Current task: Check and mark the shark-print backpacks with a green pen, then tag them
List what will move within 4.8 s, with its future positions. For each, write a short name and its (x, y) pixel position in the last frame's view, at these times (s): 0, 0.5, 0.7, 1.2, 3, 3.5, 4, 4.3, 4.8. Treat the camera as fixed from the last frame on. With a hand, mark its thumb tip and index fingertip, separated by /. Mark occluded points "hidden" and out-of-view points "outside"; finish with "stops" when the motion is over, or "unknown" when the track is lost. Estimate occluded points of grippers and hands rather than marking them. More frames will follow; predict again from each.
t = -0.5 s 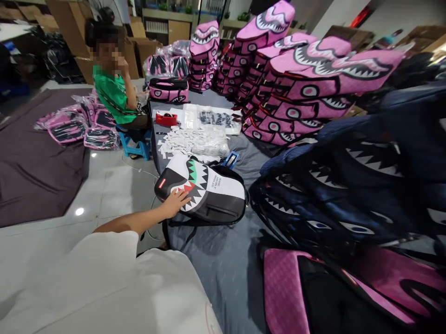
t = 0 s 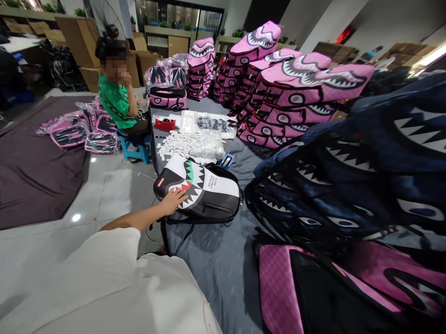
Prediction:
left hand: (177, 207)/(188, 197) (179, 204)/(188, 196) (181, 203)/(188, 194) (190, 208)/(199, 197) outside outside outside outside outside

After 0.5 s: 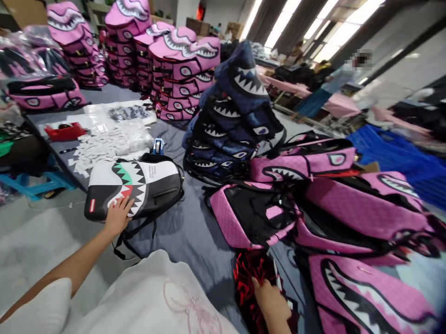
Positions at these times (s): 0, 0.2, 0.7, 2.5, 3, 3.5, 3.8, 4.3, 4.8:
bunch of red and black hang tags: (256, 281) (260, 284) (273, 289) (284, 304) (285, 305) (288, 304) (298, 311) (293, 309) (280, 302)
left hand: (126, 216)/(133, 201) (128, 213)/(132, 200) (141, 212)/(143, 197) (247, 303)/(248, 280) (273, 292)/(266, 282) (258, 299)/(251, 294) outside/(275, 328) (274, 317)/(268, 319) (276, 321)/(273, 326)
right hand: (258, 275)/(261, 284) (256, 273)/(259, 278) (234, 228)/(237, 222) outside outside outside outside outside outside

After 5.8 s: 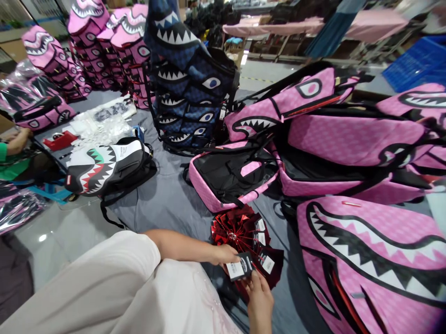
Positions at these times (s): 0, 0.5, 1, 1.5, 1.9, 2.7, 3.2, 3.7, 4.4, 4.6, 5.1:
bunch of red and black hang tags: (244, 246) (244, 245) (246, 243) (254, 244) (257, 245) (262, 256) (246, 162) stops
blue checkered shark backpack: (187, 45) (187, 45) (187, 45) (187, 45) (187, 45) (187, 45) (187, 45) (182, 56) (172, 52) (172, 51) (174, 58)
single black and red barcode tag: hidden hidden hidden hidden hidden hidden hidden hidden (223, 114) (220, 115) (208, 123)
left hand: (241, 262)/(241, 265) (253, 276)/(242, 269) (249, 269)/(246, 273) (244, 275)/(242, 270) (252, 278)/(245, 270) (245, 250)/(238, 253) (209, 149)/(212, 145) (233, 95)/(245, 77) (212, 89)/(218, 83) (206, 92)/(212, 85) (190, 102)/(191, 92)

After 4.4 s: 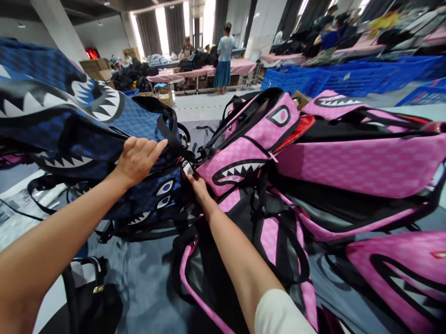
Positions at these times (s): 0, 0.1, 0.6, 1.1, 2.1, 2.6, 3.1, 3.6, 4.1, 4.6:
bunch of red and black hang tags: (333, 323) (333, 323) (333, 323) (333, 323) (333, 323) outside outside outside outside outside
blue checkered shark backpack: (84, 111) (83, 110) (93, 118) (97, 123) hidden hidden hidden hidden hidden hidden
single black and red barcode tag: (187, 170) (184, 176) (174, 203) (172, 204) hidden hidden hidden hidden hidden hidden
left hand: (158, 155)/(166, 143) (151, 161)/(157, 148) (130, 184)/(126, 166) (138, 188)/(131, 164) unknown
right hand: (187, 175)/(187, 175) (186, 181)/(190, 186) (174, 210)/(178, 207) (168, 211)/(174, 207) (160, 218)/(169, 226) outside outside outside outside outside

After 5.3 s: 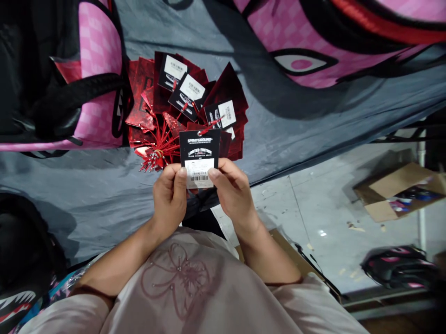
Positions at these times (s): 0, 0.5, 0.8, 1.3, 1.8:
bunch of red and black hang tags: (187, 118) (176, 115) (171, 114) (164, 115) (161, 115)
left hand: (186, 169)/(189, 179) (185, 164)/(191, 179) (184, 163)/(191, 176) (182, 161)/(191, 175) (179, 161)/(189, 176)

